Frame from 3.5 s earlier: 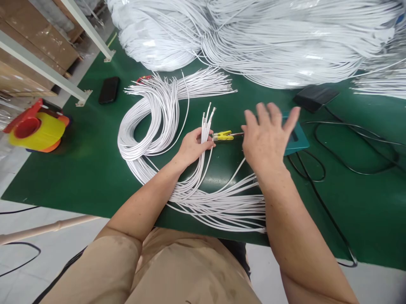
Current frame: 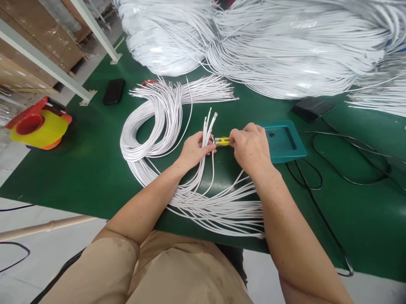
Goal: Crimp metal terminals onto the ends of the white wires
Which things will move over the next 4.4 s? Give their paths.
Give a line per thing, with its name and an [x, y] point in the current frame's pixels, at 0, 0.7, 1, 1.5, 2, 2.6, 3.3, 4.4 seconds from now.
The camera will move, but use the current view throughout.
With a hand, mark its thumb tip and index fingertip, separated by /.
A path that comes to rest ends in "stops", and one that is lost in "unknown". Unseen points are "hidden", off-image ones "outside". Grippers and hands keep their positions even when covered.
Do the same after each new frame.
left hand: [216, 146]/[213, 138] [213, 142]/[209, 134] [212, 137]/[208, 132] [223, 151]/[217, 141] [221, 149]/[212, 144] [223, 149]/[211, 143] [220, 147]/[220, 134] [218, 146]/[219, 135]
right hand: [238, 139]/[231, 142] [239, 135]/[239, 126] [205, 173]/[209, 178] [218, 139]/[219, 139] [220, 141]/[222, 145] [221, 136]/[221, 144] [224, 141]/[223, 146] [223, 141]/[221, 144]

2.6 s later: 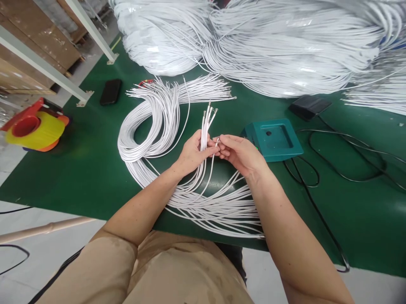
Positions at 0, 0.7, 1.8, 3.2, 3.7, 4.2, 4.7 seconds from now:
left hand: [220, 148]/[209, 142] [217, 146]/[217, 133] [215, 145]/[216, 134] [212, 143]/[209, 132] [213, 141]/[211, 139] [222, 157]/[214, 150] [220, 147]/[209, 146]
right hand: [218, 135]/[218, 143] [221, 140]/[220, 145] [220, 140]/[218, 143] [238, 132]/[235, 126] [203, 169]/[205, 173] [223, 132]/[223, 135] [218, 135]/[217, 138]

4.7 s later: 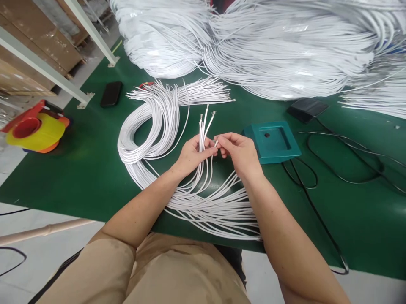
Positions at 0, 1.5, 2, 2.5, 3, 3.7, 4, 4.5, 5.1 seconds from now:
left hand: [218, 149]/[208, 148] [217, 148]/[217, 137] [212, 148]/[210, 137] [211, 151]/[210, 141] [211, 149]/[208, 138] [212, 143]/[211, 137] [220, 153]/[215, 148] [217, 149]/[207, 144] [217, 149]/[207, 145]
right hand: [217, 137]/[215, 140] [221, 139]/[219, 147] [230, 143]/[225, 139] [232, 141]/[224, 143] [243, 133]/[247, 119] [210, 164]/[214, 175] [222, 135]/[225, 142] [225, 129]/[226, 133] [218, 140]/[219, 144]

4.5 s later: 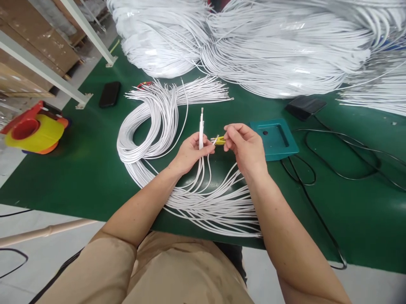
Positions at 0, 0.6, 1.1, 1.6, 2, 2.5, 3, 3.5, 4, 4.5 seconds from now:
left hand: [216, 148]/[206, 143] [216, 148]/[206, 144] [215, 149]/[205, 145] [215, 148]/[205, 144] [216, 148]/[214, 134] [211, 145]/[213, 135] [212, 149]/[212, 135] [211, 149]/[211, 138] [210, 146]/[207, 134] [208, 138]/[210, 136]
right hand: [224, 128]/[224, 132] [216, 138]/[218, 142] [217, 133]/[218, 140] [216, 135]/[214, 140] [216, 139]/[216, 144] [221, 139]/[218, 140] [231, 139]/[225, 144] [233, 136]/[229, 133] [232, 133]/[231, 127] [206, 178]/[211, 187]

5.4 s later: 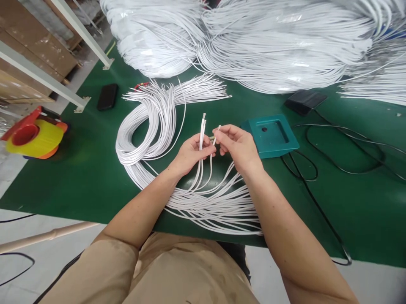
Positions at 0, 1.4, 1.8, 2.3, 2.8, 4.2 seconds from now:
left hand: [217, 148]/[209, 145] [216, 145]/[204, 146] [214, 145]/[203, 147] [213, 145]/[212, 130] [211, 145]/[208, 136] [210, 141]/[207, 138]
right hand: [214, 133]/[215, 136] [216, 135]/[215, 140] [215, 131]/[217, 143] [213, 139]/[212, 141] [226, 138]/[221, 137] [202, 165]/[204, 170]

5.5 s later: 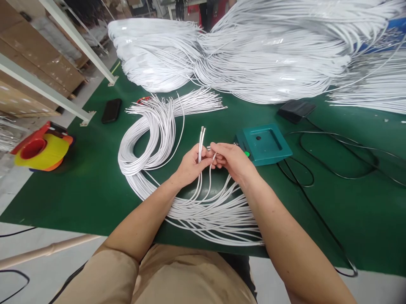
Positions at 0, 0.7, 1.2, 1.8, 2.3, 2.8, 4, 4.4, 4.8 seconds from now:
bunch of white wires: [200, 154] [199, 153] [198, 151] [199, 152] [195, 147] [209, 157] [198, 154] [196, 154] [200, 153]
left hand: [217, 159]/[203, 157] [211, 153]/[209, 144] [208, 153]/[205, 144] [208, 156]/[207, 147] [204, 147]/[204, 146] [216, 165]/[208, 157] [214, 157]/[200, 157] [211, 155]/[209, 140] [209, 153]/[209, 144]
right hand: [209, 141]/[212, 155] [214, 147]/[211, 152] [230, 147]/[223, 147] [238, 138]/[243, 125] [200, 171]/[202, 175] [214, 142]/[215, 145] [211, 141]/[212, 152] [209, 144]/[209, 147] [214, 146]/[211, 151]

